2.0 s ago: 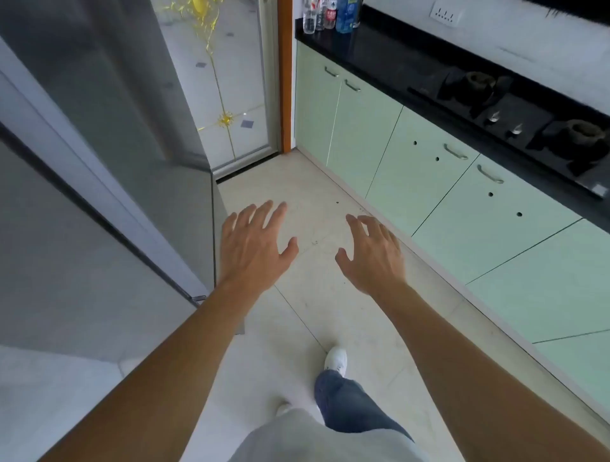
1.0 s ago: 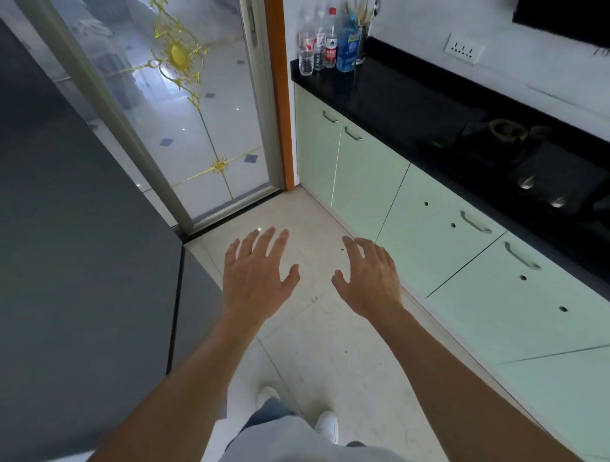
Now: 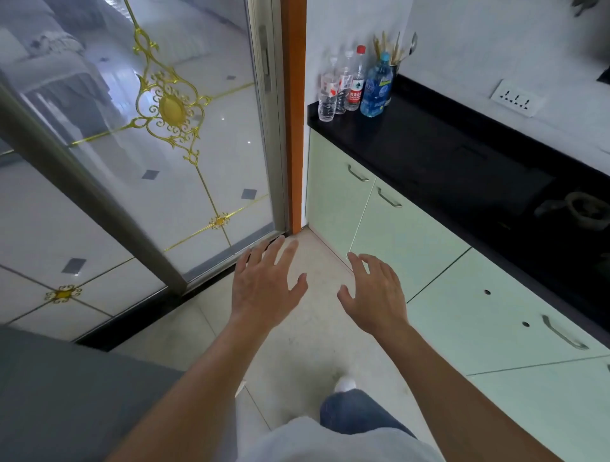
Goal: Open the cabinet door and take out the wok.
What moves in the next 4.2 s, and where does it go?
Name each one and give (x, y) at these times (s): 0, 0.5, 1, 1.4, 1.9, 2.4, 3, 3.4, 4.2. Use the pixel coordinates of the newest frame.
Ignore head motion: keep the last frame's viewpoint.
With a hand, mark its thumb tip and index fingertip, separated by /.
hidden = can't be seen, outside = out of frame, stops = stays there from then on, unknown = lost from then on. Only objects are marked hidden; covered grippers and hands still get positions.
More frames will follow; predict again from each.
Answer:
pale green cabinet door: (334, 195) (334, 195) (334, 195) (334, 195) (334, 195) (334, 195) (336, 194) (328, 190) (307, 176)
pale green cabinet door: (405, 243) (405, 243) (405, 243) (405, 243) (405, 243) (405, 243) (407, 233) (400, 232) (391, 263)
left hand: (303, 274)/(291, 242) (306, 196)/(295, 174) (350, 148)/(345, 131) (365, 140)/(366, 131) (357, 155)/(364, 150) (354, 186)/(364, 176) (353, 193)/(361, 181) (334, 199)/(342, 188) (304, 184)/(308, 171)
right hand: (344, 290)/(354, 261) (335, 212)/(343, 193) (364, 162)/(375, 151) (388, 160)/(404, 157) (373, 175)/(391, 171) (371, 202)/(384, 195) (368, 201)/(381, 199) (357, 206)/(368, 209) (351, 258)/(379, 265)

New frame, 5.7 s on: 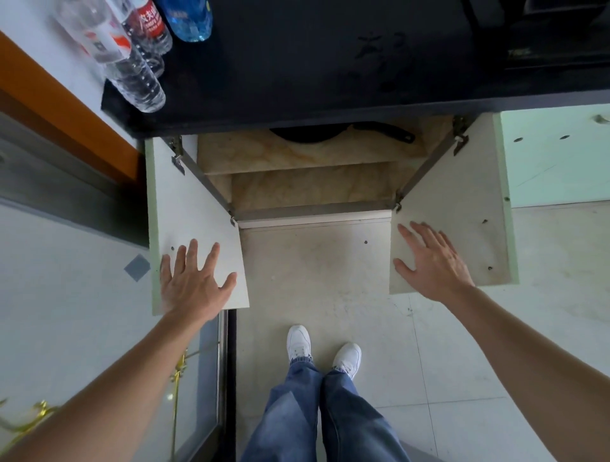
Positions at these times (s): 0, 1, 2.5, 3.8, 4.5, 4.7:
black wok with long handle: (310, 132) (310, 132) (335, 136) (337, 140) (337, 146) (339, 152)
left hand: (234, 271)/(215, 241) (366, 187)/(351, 170) (366, 165)/(350, 163) (355, 174)/(356, 179) (357, 187)/(357, 193) (360, 200)/(360, 206)
right hand: (395, 260)/(404, 226) (399, 175)/(408, 160) (357, 189)/(366, 178) (342, 193)/(341, 195) (345, 211)/(344, 212) (347, 226)/(348, 228)

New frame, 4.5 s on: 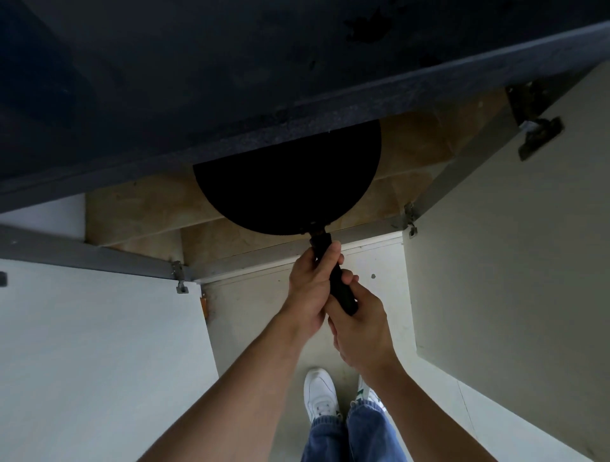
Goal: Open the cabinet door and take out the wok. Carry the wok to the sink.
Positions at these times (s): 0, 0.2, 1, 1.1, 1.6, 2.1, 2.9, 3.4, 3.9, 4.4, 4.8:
black wok with long handle: (289, 176) (290, 193) outside outside hidden hidden hidden hidden hidden hidden hidden
left hand: (341, 246)/(343, 253) (349, 278)/(351, 287) outside outside unknown
right hand: (325, 294)/(323, 298) (332, 335)/(333, 343) outside outside unknown

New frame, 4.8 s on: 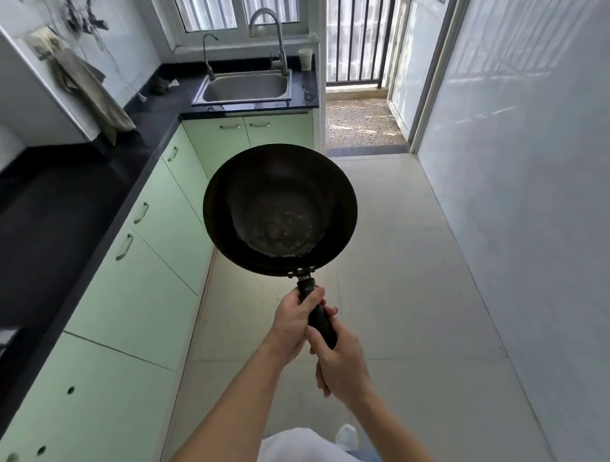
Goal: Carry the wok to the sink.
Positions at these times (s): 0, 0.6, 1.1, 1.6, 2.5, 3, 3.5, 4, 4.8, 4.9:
black wok with long handle: (280, 210) (253, 151) (229, 107) (227, 77) (227, 56) (231, 69) (239, 74) stops
left hand: (323, 291)/(322, 301) (290, 203)/(290, 211) (259, 149)/(258, 155) (254, 113)/(253, 115) (251, 84)/(250, 86) (246, 88)/(245, 90) (249, 92)/(249, 94) (249, 93)/(252, 99) stops
right hand: (310, 328)/(308, 319) (281, 226)/(281, 230) (247, 164)/(246, 164) (247, 126)/(247, 125) (243, 85)/(243, 86) (236, 94)/(244, 97) (238, 93)/(246, 101) (239, 104)/(242, 100) stops

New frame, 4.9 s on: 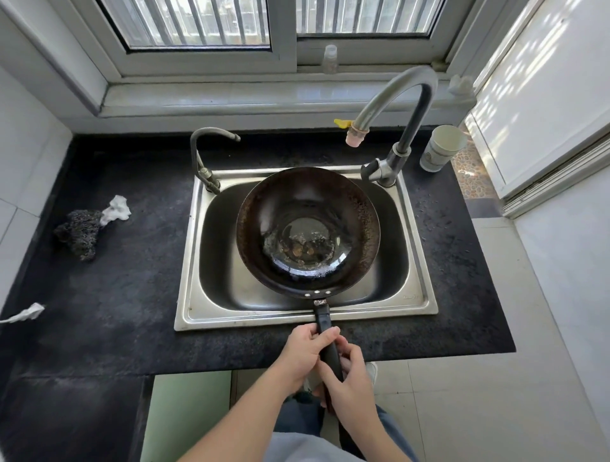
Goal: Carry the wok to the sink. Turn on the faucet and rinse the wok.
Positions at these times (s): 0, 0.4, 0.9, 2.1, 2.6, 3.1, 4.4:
left hand: (336, 330)/(340, 341) (334, 329)/(338, 343) (328, 324)/(331, 340) (329, 324)/(330, 342) (328, 324)/(328, 342) (328, 324)/(328, 341) (329, 339)/(326, 351)
right hand: (318, 366)/(331, 350) (375, 331)/(382, 319) (388, 220)/(392, 194) (374, 199)/(373, 160) (372, 199)/(372, 159) (371, 200)/(370, 161) (304, 318)/(330, 337)

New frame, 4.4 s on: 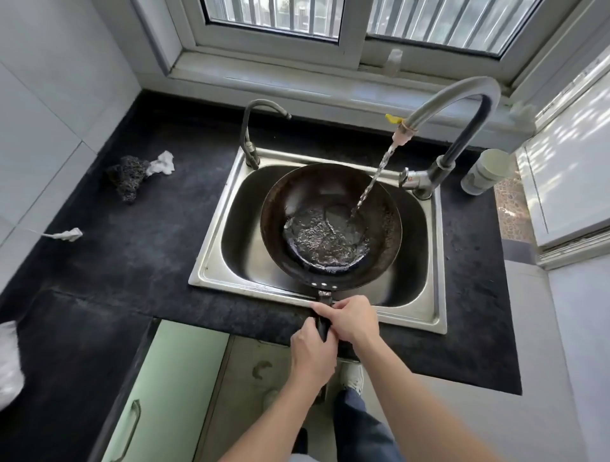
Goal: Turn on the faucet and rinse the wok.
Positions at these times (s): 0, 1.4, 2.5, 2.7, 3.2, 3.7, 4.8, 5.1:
black wok with long handle: (331, 227) (326, 234) (334, 237) (329, 241) (322, 223) (323, 237) (305, 238) (315, 224)
left hand: (331, 327)/(325, 339) (330, 361)/(328, 375) (312, 367)/(320, 382) (315, 376)/(323, 371) (318, 362)/(325, 386) (315, 378)/(316, 405) (306, 378)/(312, 384) (315, 358)/(319, 365)
right hand: (311, 302)/(332, 327) (297, 314)/(303, 329) (297, 329)/(306, 337) (299, 338)/(310, 348) (294, 332)/(310, 337) (292, 348)/(305, 354) (282, 351)/(295, 356) (292, 333)/(305, 335)

